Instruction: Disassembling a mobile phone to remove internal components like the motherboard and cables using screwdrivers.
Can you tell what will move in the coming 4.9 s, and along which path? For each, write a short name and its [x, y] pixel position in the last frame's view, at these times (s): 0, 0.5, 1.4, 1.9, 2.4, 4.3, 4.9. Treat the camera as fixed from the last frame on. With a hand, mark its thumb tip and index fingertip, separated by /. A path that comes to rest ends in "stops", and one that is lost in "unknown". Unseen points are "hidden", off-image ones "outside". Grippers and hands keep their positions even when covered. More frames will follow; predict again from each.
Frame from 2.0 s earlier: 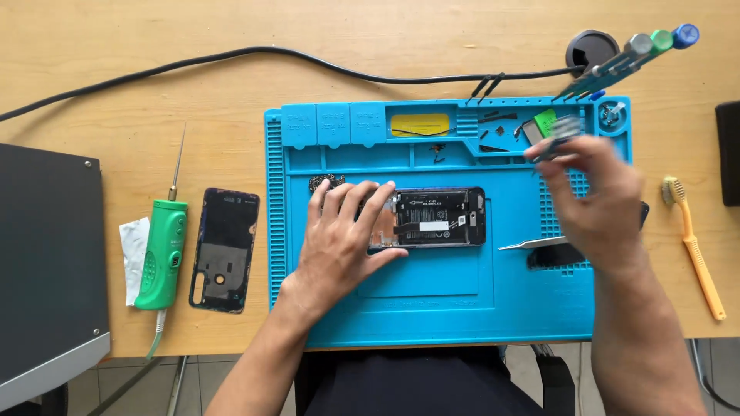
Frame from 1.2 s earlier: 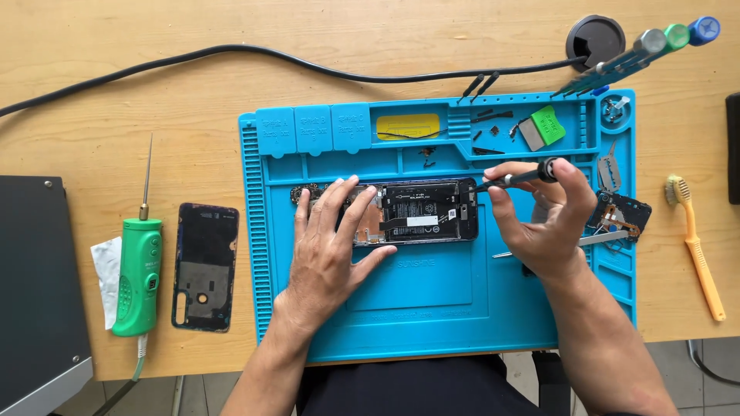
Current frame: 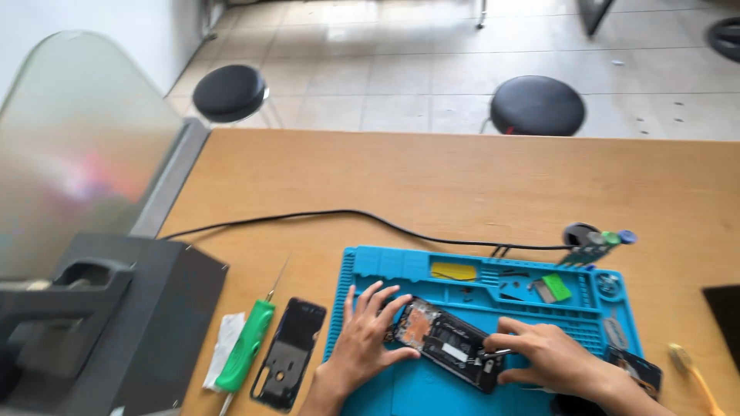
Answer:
silver precision screwdriver: [499, 352] [510, 372] outside outside [344, 304] stops
small black speaker module: [490, 372] [487, 368] outside [462, 409] [373, 353] stops
green electric glue remover tool: [245, 346] [245, 346] [245, 346] [245, 346] [245, 346] [251, 328] outside
left hand: [420, 358]/[410, 296] [413, 340]/[406, 292] outside/[486, 389] [455, 406]/[455, 392] outside [269, 315]/[252, 295] [437, 361]/[435, 290]
right hand: [500, 382]/[490, 352] [502, 380]/[492, 353] outside outside/[490, 410] outside outside/[628, 389] outside/[563, 413]

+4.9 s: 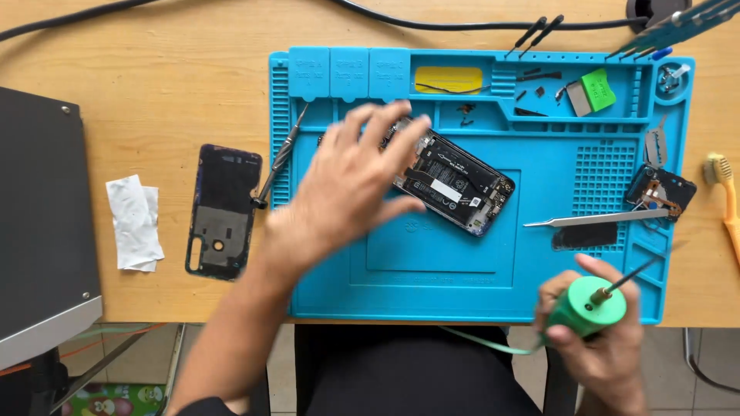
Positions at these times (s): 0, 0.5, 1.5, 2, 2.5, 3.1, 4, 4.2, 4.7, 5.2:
opened phone body with battery: [445, 177] [447, 181] [448, 187] [447, 193] [451, 188] [459, 182] [465, 184] stops
green electric glue remover tool: [584, 310] [586, 311] [571, 294] [568, 298] [566, 312] [586, 297] [571, 302] [572, 302] [571, 309] [566, 313]
left hand: [424, 211]/[425, 115] [400, 190]/[427, 146] [435, 208]/[472, 164] [425, 209]/[475, 177] [413, 194]/[472, 183] [420, 176]/[471, 179] [408, 178]/[470, 187] [411, 179]/[468, 187] [414, 184]/[473, 197] [412, 184]/[472, 195]
right hand: [553, 332]/[583, 260] [557, 325]/[581, 277] [542, 312]/[560, 265] [539, 314]/[557, 274] [538, 326]/[556, 288] [555, 312]/[571, 269] [546, 321]/[555, 272] [543, 321]/[557, 276] [545, 328]/[561, 287] [536, 331]/[548, 289]

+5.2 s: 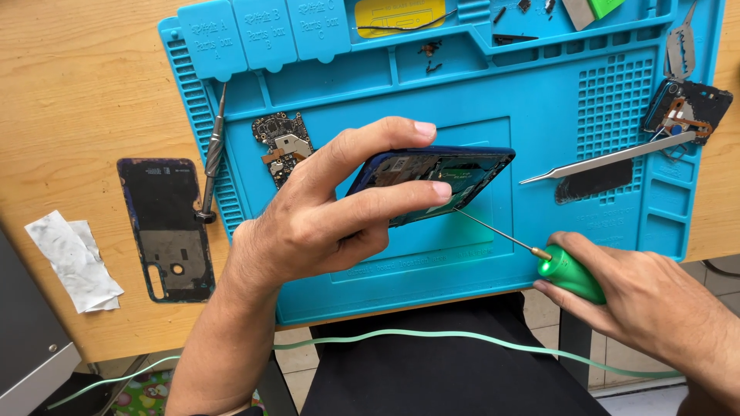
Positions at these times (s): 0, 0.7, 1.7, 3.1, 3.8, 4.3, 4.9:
opened phone body with battery: [425, 183] [410, 149] [413, 164] stops
green electric glue remover tool: [575, 275] [565, 278] [568, 292] [575, 285] [585, 258] [575, 255] [577, 253]
left hand: [364, 181]/[438, 192] [368, 146]/[395, 115] [385, 206]/[396, 106] [390, 209]/[391, 105] stops
right hand: [543, 298]/[553, 248] [536, 301]/[549, 248] [539, 313]/[559, 262] [546, 307]/[563, 252] [557, 276]/[563, 229] [546, 276]/[557, 229] [552, 274]/[558, 224]

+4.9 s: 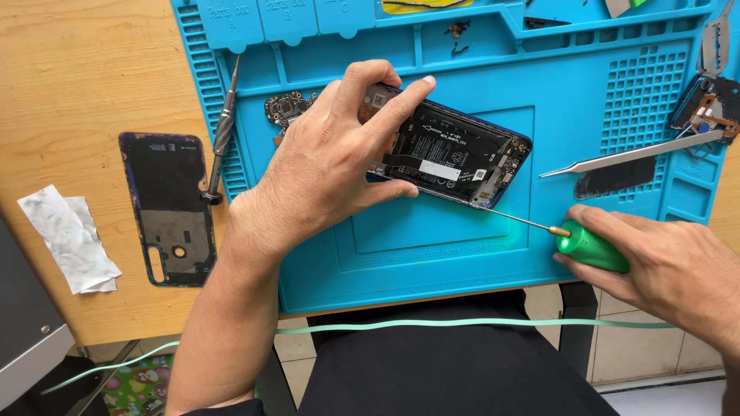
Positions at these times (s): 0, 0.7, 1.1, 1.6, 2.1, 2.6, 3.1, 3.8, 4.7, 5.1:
green electric glue remover tool: [595, 248] [595, 250] [594, 250] [576, 248] [551, 240] [553, 238] [544, 239] [585, 251] [566, 243] [540, 234]
left hand: [409, 197]/[420, 80] [409, 199]/[422, 81] [408, 198]/[425, 82] [391, 198]/[424, 81] [390, 196]/[423, 83] [391, 197]/[422, 81] [390, 196]/[423, 82] [392, 198]/[423, 85] [385, 198]/[422, 87] [385, 191]/[422, 85]
right hand: [568, 269]/[577, 218] [567, 268]/[574, 220] [565, 268]/[571, 220] [550, 268]/[558, 217] [524, 261]/[541, 217] [529, 261]/[540, 213] [515, 260]/[532, 214] [554, 270]/[570, 220] [536, 267]/[552, 218] [512, 256]/[527, 211]

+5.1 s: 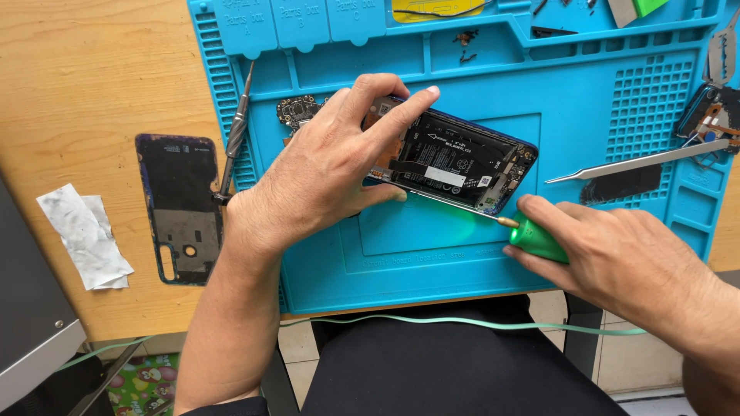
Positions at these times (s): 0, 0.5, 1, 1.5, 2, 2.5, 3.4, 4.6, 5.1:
opened phone body with battery: [444, 154] [446, 152] [452, 160] [452, 177] [442, 225] [455, 186] [465, 125] [486, 129] [486, 129]
green electric glue remover tool: [543, 239] [550, 230] [618, 215] [620, 225] [575, 282] [124, 269] [98, 214] stops
phone motherboard: [298, 114] [298, 114] [298, 114] [298, 114] [298, 114] [298, 114] [303, 116] [537, 101] [537, 114]
left hand: [390, 194]/[428, 92] [398, 200]/[427, 91] [412, 205]/[424, 96] [417, 206]/[427, 104] [489, 362]/[505, 268] [166, 283]/[78, 252] [322, 163]/[292, 99] [495, 143]/[498, 70] [490, 148]/[490, 118]
right hand: [515, 260]/[530, 217] [518, 257]/[526, 208] [597, 194]/[573, 176] [593, 195]/[577, 174] [657, 301]/[602, 229] [450, 192]/[444, 82] [474, 173]/[480, 66] [571, 98]/[536, 108] [573, 107]/[544, 111]

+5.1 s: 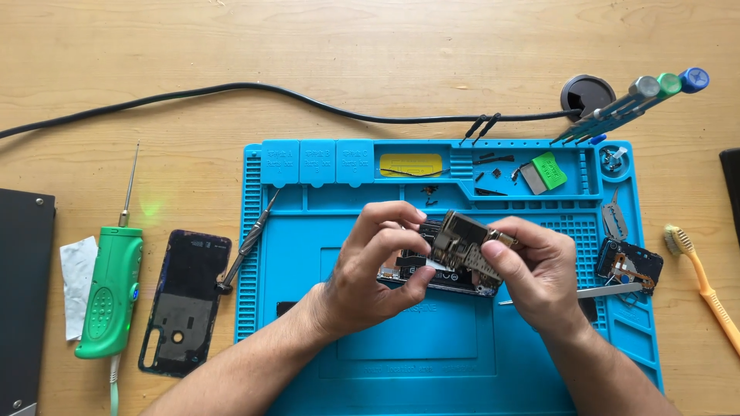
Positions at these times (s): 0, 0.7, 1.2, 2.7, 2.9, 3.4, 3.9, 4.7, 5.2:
phone motherboard: [469, 247] [460, 250] [477, 232] [448, 249] [450, 250] [457, 248] [456, 248] [451, 261] [457, 260]
left hand: [432, 267]/[428, 245] [449, 267]/[446, 259] [427, 251]/[426, 253] [431, 251]/[437, 246] [432, 252]/[438, 245] [432, 258]/[429, 243] [434, 259]/[441, 242] [433, 279]/[418, 263] [439, 275]/[439, 246]
right hand: [491, 245]/[475, 246] [473, 248]/[465, 257] [500, 235]/[474, 234] [461, 254]/[448, 245] [458, 254]/[445, 246] [471, 250]/[463, 241] [469, 251]/[461, 242] [457, 267]/[446, 255] [465, 265]/[455, 251]

